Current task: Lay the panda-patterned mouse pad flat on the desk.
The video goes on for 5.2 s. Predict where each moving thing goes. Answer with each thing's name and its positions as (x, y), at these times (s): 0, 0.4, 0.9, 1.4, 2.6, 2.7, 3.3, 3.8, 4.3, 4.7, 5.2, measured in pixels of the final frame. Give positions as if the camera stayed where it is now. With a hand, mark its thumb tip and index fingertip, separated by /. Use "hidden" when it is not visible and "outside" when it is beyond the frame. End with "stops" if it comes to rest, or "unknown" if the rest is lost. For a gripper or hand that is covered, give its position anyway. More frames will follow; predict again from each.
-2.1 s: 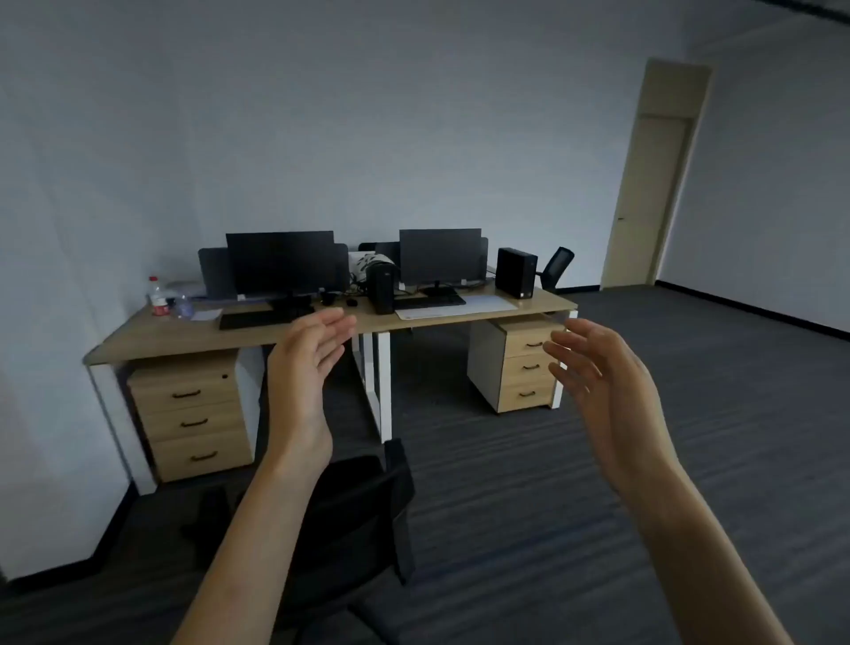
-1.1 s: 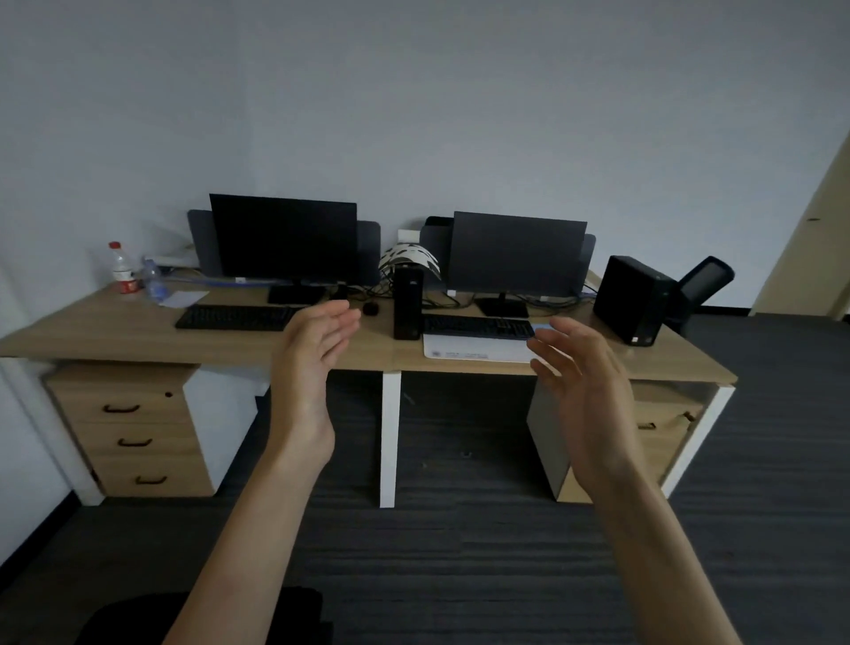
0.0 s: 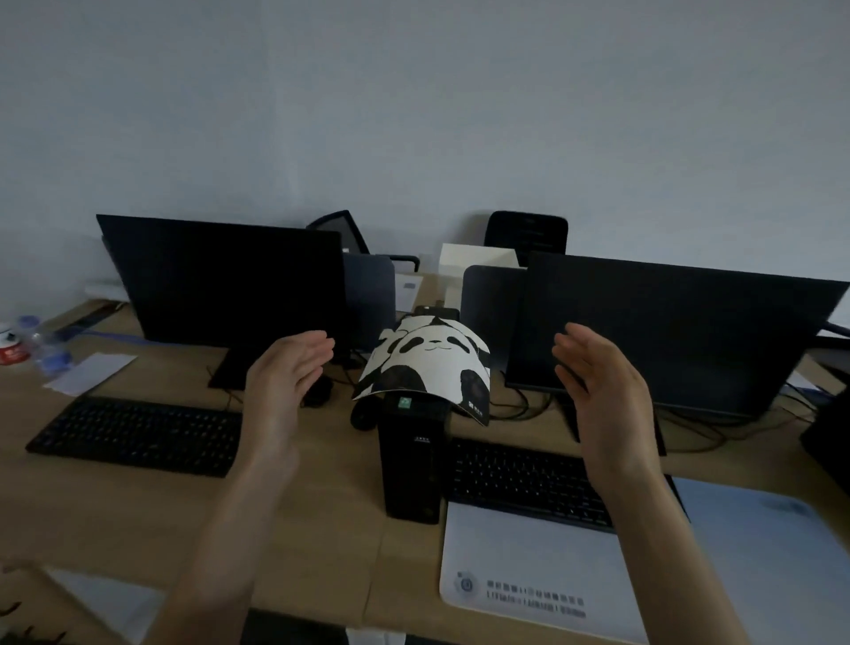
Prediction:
panda-patterned mouse pad: (425, 362) (425, 362) (426, 362) (432, 353) (279, 340) (271, 351) (290, 448) (304, 468) stops
left hand: (301, 341)/(330, 328) (356, 339)/(363, 332) (379, 353)/(389, 347) (364, 339)/(362, 321) (213, 336)/(215, 316) (206, 349)/(208, 328) (234, 448)/(239, 428) (249, 465)/(251, 452) (251, 479)/(264, 457) (296, 434)/(309, 415) (283, 462)/(278, 439)
right hand: (586, 340)/(564, 320) (513, 343)/(505, 334) (484, 371)/(471, 373) (502, 347)/(507, 334) (357, 330)/(364, 310) (347, 343)/(353, 323) (354, 446)/(360, 430) (366, 470)/(373, 456) (360, 485)/(379, 466) (314, 436)/(322, 418) (347, 464)/(370, 446)

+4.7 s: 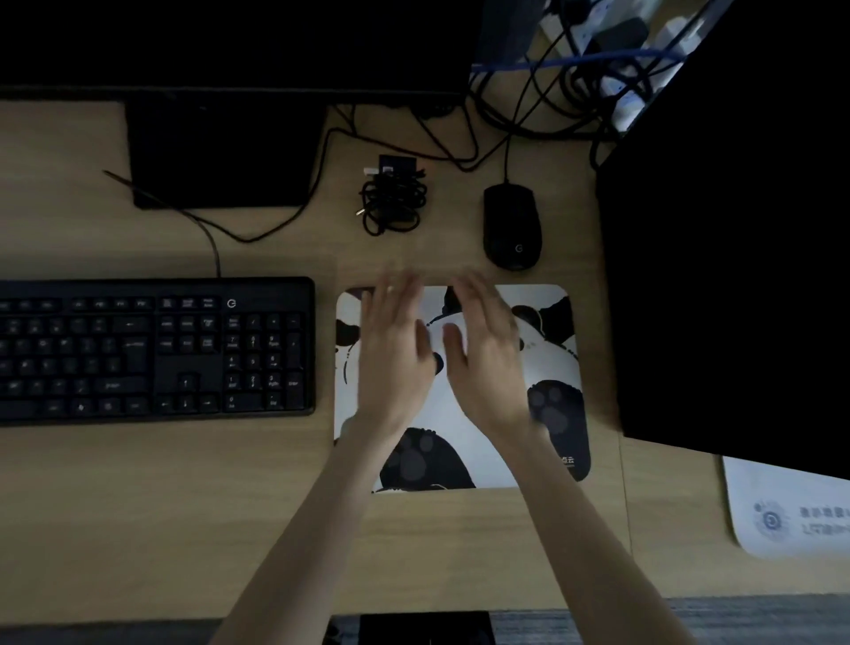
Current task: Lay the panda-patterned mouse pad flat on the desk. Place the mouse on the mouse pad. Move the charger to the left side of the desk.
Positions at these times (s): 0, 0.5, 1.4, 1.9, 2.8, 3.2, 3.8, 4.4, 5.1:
black wired mouse: (511, 226) (511, 226) (511, 226) (512, 222) (506, 245) (472, 342) (460, 378) stops
black charger with coiled cable: (393, 194) (393, 194) (393, 194) (393, 194) (393, 194) (393, 194) (393, 194) (393, 194) (403, 216)
left hand: (411, 318)/(419, 268) (394, 366)/(364, 320) (391, 489)/(359, 439) (486, 305)/(506, 296) (497, 264)/(511, 253) (450, 382)/(463, 369) (430, 421)/(457, 408) (344, 237)/(343, 222) (378, 208)/(373, 191)
right hand: (454, 321)/(456, 276) (515, 349)/(550, 308) (554, 492)/(577, 430) (510, 226)/(523, 187) (498, 198)/(501, 187) (461, 296)/(459, 274) (458, 342)/(453, 312) (466, 215)/(470, 185) (418, 217)/(421, 180)

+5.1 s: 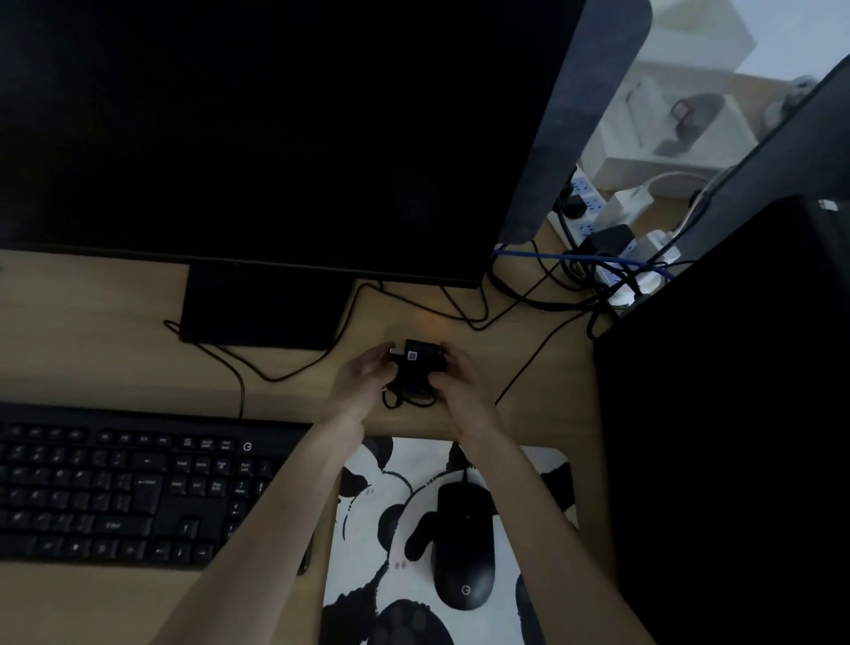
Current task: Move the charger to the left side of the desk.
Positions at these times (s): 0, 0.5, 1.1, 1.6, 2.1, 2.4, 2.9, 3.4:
black charger with coiled cable: (416, 371) (355, 447) hidden hidden hidden hidden outside outside
left hand: (395, 366)/(391, 345) (320, 442)/(318, 395) unknown
right hand: (430, 377)/(435, 341) (372, 457)/(372, 390) unknown

